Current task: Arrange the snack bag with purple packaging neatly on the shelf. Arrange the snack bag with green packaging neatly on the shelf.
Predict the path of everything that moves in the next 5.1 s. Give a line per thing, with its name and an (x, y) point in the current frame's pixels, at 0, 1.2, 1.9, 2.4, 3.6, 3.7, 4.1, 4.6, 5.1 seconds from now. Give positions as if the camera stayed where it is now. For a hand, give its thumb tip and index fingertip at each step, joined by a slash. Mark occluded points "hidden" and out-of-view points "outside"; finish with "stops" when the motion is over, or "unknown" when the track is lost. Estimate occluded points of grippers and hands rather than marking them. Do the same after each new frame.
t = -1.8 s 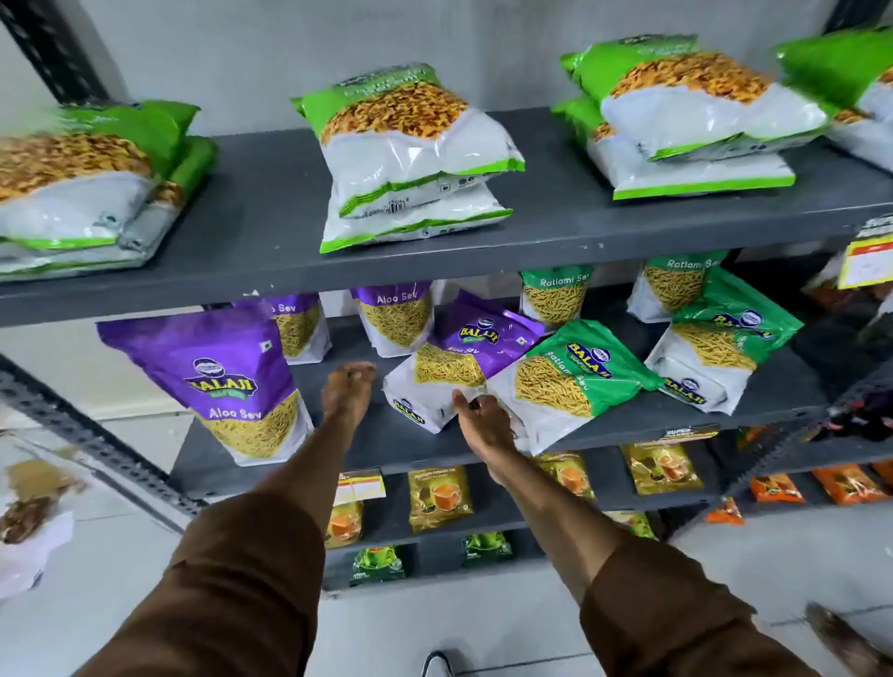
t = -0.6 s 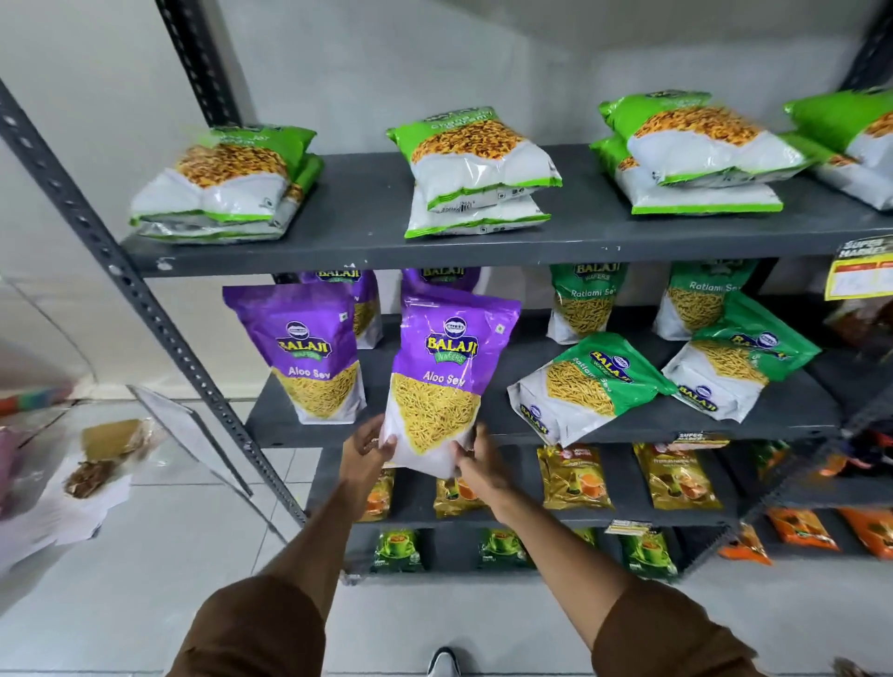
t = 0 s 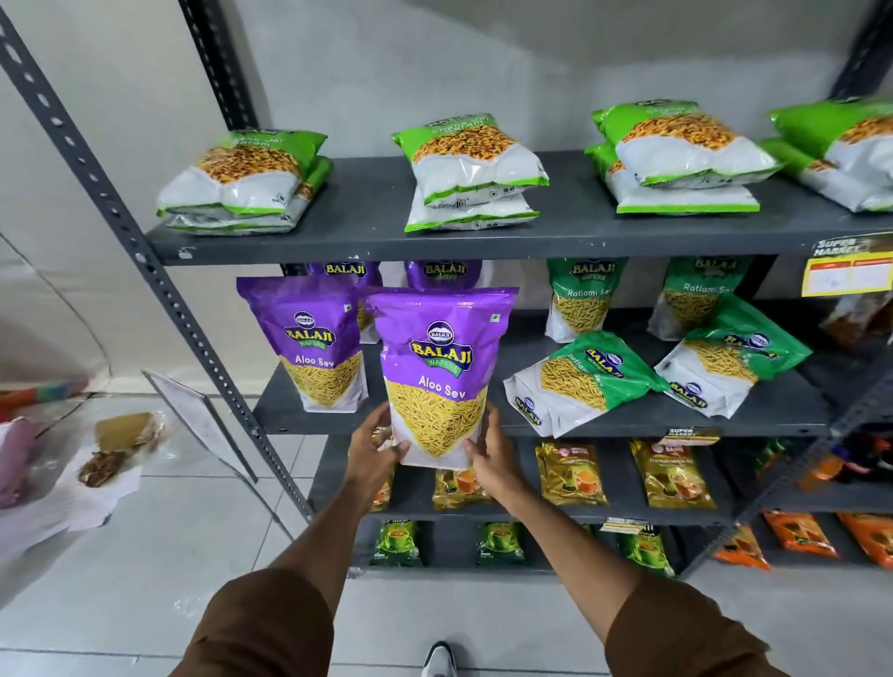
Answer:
purple Aloo Sev snack bag: (438, 374) (441, 335) stops
green Ratlami Sev snack bag: (580, 381) (580, 381) (580, 381) (577, 381) (617, 394) (612, 386) (591, 347) (589, 338) (589, 338)
left hand: (408, 450)/(397, 406) (425, 399)/(404, 379) (535, 365)/(524, 362) (534, 381)/(523, 387) (589, 458)/(575, 432) (584, 438)/(569, 413) (571, 393)/(556, 371) (642, 408)/(625, 395) (700, 357)/(693, 369)
right hand: (465, 444)/(477, 403) (467, 402)/(488, 377) (591, 405)/(601, 419) (576, 415)/(587, 408) (652, 456)/(657, 415) (640, 437)/(648, 400) (618, 389)/(624, 364) (694, 380)/(715, 352) (730, 382)/(737, 384)

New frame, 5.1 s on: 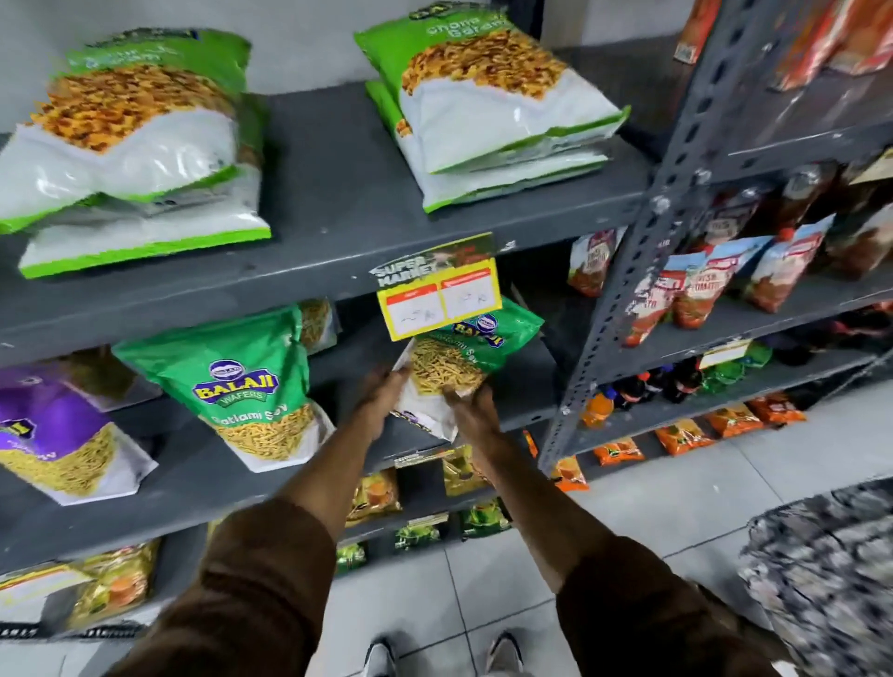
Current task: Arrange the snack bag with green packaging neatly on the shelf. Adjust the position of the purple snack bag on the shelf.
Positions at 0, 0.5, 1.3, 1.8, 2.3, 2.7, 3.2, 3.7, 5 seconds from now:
green Ratlami Sev snack bag: (453, 363) (465, 469) (466, 499) (461, 357) (454, 354) (461, 330) (457, 319) (477, 342) (477, 342)
left hand: (414, 369)/(411, 384) (429, 549)/(426, 522) (434, 599)/(425, 559) (440, 420)/(429, 401) (444, 419)/(416, 384) (425, 414)/(399, 393) (431, 407)/(415, 393) (316, 469)/(311, 455) (17, 509)/outside
right hand: (445, 396)/(465, 387) (491, 554)/(506, 499) (504, 601)/(512, 540) (493, 413)/(502, 371) (478, 416)/(493, 360) (473, 413)/(493, 374) (468, 400)/(494, 364) (409, 465)/(429, 425) (141, 501)/(154, 450)

